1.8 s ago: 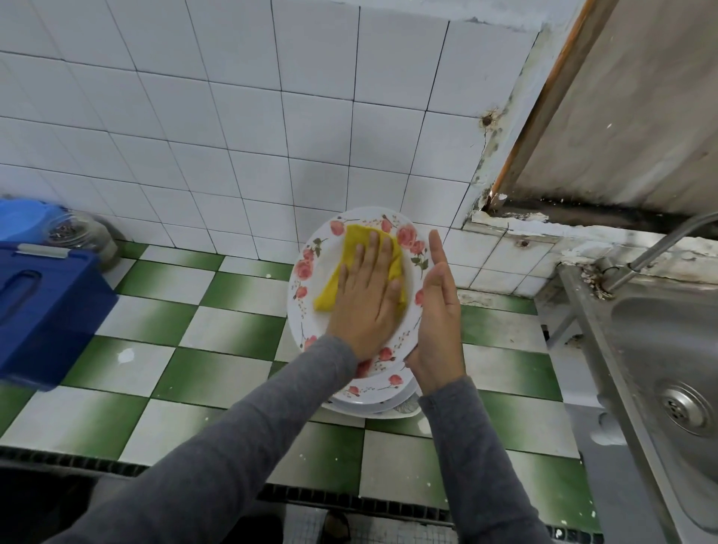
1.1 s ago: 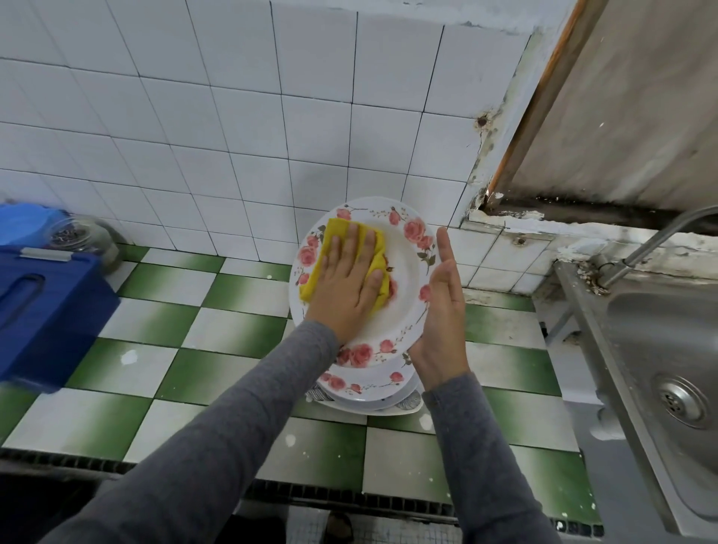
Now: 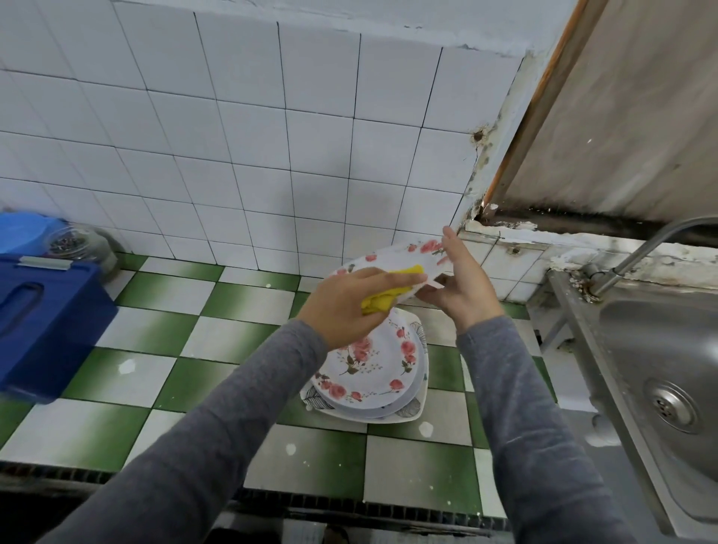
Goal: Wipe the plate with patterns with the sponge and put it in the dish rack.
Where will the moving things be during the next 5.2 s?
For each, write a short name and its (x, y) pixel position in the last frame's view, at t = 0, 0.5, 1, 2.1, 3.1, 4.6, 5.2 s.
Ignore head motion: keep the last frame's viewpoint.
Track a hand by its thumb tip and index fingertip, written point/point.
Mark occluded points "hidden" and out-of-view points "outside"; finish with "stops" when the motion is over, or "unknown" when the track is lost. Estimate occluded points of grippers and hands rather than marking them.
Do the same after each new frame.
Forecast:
yellow sponge cloth: (387, 292) (293, 256) (300, 247) (344, 238) (365, 245) (376, 274) (299, 280)
white plate with red roses: (387, 273) (376, 291) (386, 298) (371, 286) (373, 294) (396, 264) (382, 295)
left hand: (394, 301)/(419, 266) (320, 257)/(312, 223) (328, 248)/(289, 221) (343, 221)/(355, 205) (389, 249)/(394, 216) (382, 297)/(414, 277) (323, 268)/(312, 238)
right hand: (439, 231)/(436, 228) (447, 286)/(449, 261) (446, 277)/(442, 249) (418, 257)/(405, 231) (402, 255)/(399, 220) (440, 258)/(445, 237) (434, 287)/(443, 258)

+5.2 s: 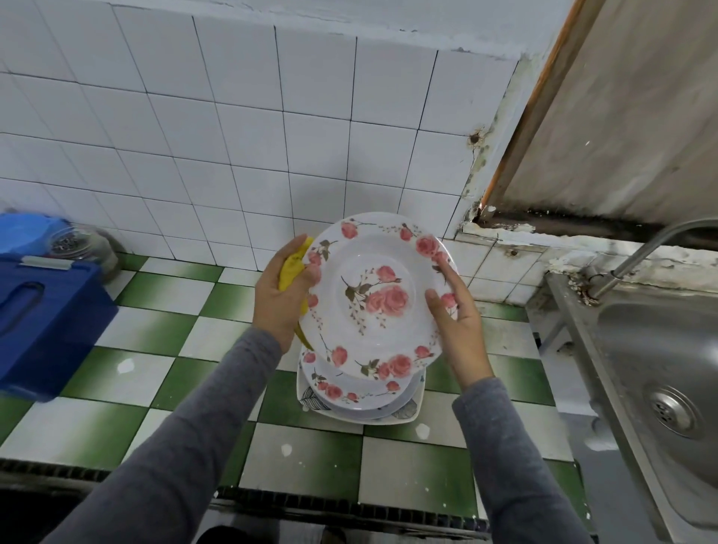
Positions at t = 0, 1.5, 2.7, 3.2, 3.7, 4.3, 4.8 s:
yellow sponge cloth: (294, 280) (292, 275) (519, 394) outside outside outside outside
white plate with red roses: (377, 296) (319, 301) (523, 392) outside outside outside outside
left hand: (318, 269)/(307, 239) (328, 282)/(322, 244) (540, 413)/(565, 392) outside outside outside outside
right hand: (429, 288)/(438, 260) (373, 283)/(370, 255) (660, 446)/(670, 406) unknown

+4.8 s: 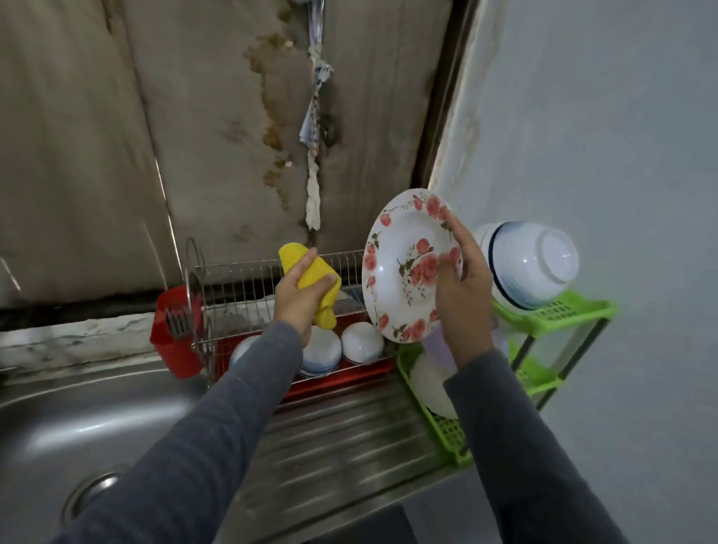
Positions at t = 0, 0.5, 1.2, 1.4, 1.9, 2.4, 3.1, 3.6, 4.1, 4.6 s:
yellow sponge cloth: (312, 283) (323, 257) (321, 266) (320, 266) (298, 331) outside outside outside outside outside
white plate with red roses: (413, 266) (390, 237) (373, 257) (376, 256) (374, 254) (374, 254) hidden hidden hidden hidden
left hand: (334, 273)/(315, 247) (344, 250)/(328, 226) (339, 259)/(322, 238) (339, 259)/(322, 236) (319, 327)/(300, 298) (194, 526)/(146, 511) outside outside outside outside
right hand: (442, 255)/(444, 215) (409, 223)/(404, 194) (386, 235)/(385, 213) (384, 236)/(391, 212) (340, 322)/(334, 301) (241, 486)/(248, 484) outside outside outside outside

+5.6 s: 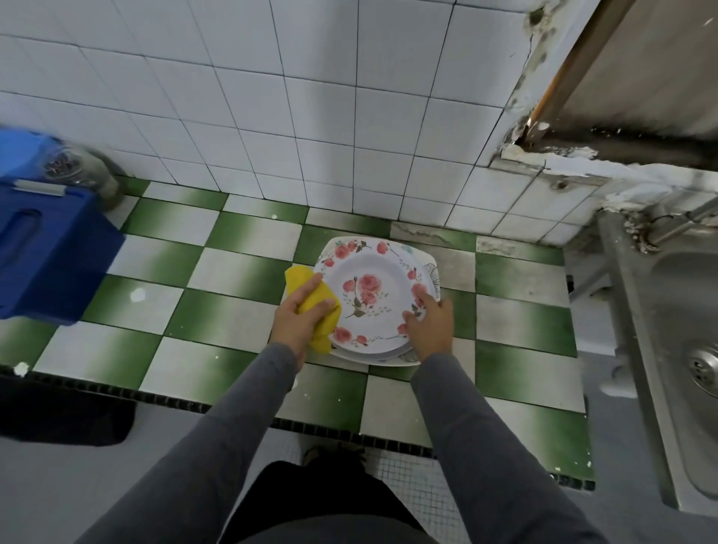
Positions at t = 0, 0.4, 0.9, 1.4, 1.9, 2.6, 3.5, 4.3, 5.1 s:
yellow sponge cloth: (313, 306) (302, 302) (300, 302) (301, 304) (301, 299) (306, 296) (376, 249) (382, 222) (345, 219)
white plate with red roses: (368, 296) (372, 297) (388, 301) (392, 305) (404, 300) (418, 281) (374, 283) (359, 273) (349, 264)
left hand: (334, 300)/(323, 275) (325, 297)/(313, 271) (321, 296)/(310, 271) (322, 298)/(310, 273) (324, 293)/(310, 267) (328, 290)/(314, 264) (385, 238)/(344, 193) (416, 230)/(403, 182) (373, 211)/(354, 184)
right hand: (411, 310)/(420, 290) (420, 313)/(420, 284) (437, 317)/(430, 292) (436, 312)/(440, 285) (446, 282)/(438, 265) (466, 261)/(456, 236) (458, 260)/(452, 232) (442, 238)/(431, 199) (417, 228)/(401, 190)

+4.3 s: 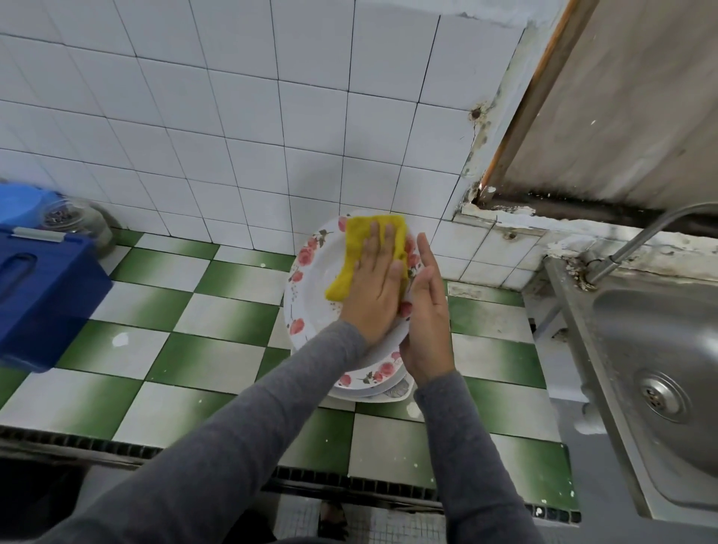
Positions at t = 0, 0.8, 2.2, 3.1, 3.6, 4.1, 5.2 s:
yellow sponge cloth: (370, 256) (336, 257) (399, 277) (366, 225) (394, 246) (337, 253) (343, 260)
white plate with red roses: (353, 294) (345, 286) (398, 236) (348, 270) (365, 259) (388, 258) (373, 287)
left hand: (399, 260)/(386, 224) (361, 250)/(343, 229) (418, 281)/(420, 245) (392, 225)/(380, 188) (420, 255)/(421, 214) (364, 264)/(356, 226) (368, 271)/(360, 232)
right hand: (421, 262)/(410, 233) (401, 254)/(387, 226) (460, 210)/(445, 187) (415, 226)/(405, 199) (435, 223)/(423, 199) (462, 232)/(445, 211) (441, 252)/(426, 226)

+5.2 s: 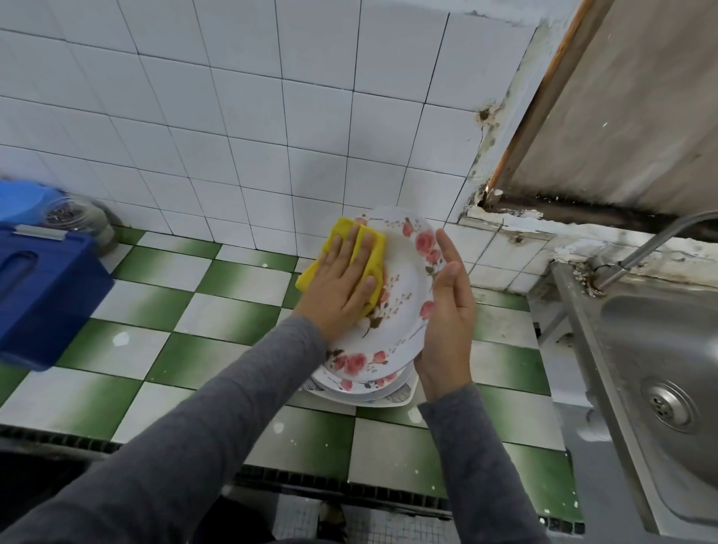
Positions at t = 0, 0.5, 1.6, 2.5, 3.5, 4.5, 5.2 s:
yellow sponge cloth: (346, 264) (358, 259) (380, 291) (256, 246) (306, 195) (305, 224) (284, 205)
white plate with red roses: (376, 294) (359, 292) (372, 260) (348, 257) (311, 238) (321, 219) (304, 236)
left hand: (370, 275)/(364, 235) (385, 269)/(377, 228) (391, 302)/(404, 248) (275, 222)/(253, 202) (330, 198)/(342, 169) (320, 229)/(332, 197) (281, 193)/(292, 173)
right hand: (447, 259)/(432, 232) (435, 256)/(420, 228) (424, 223)/(425, 212) (416, 257)/(420, 237) (340, 207)/(344, 174) (349, 206)/(360, 174) (363, 209)/(358, 184)

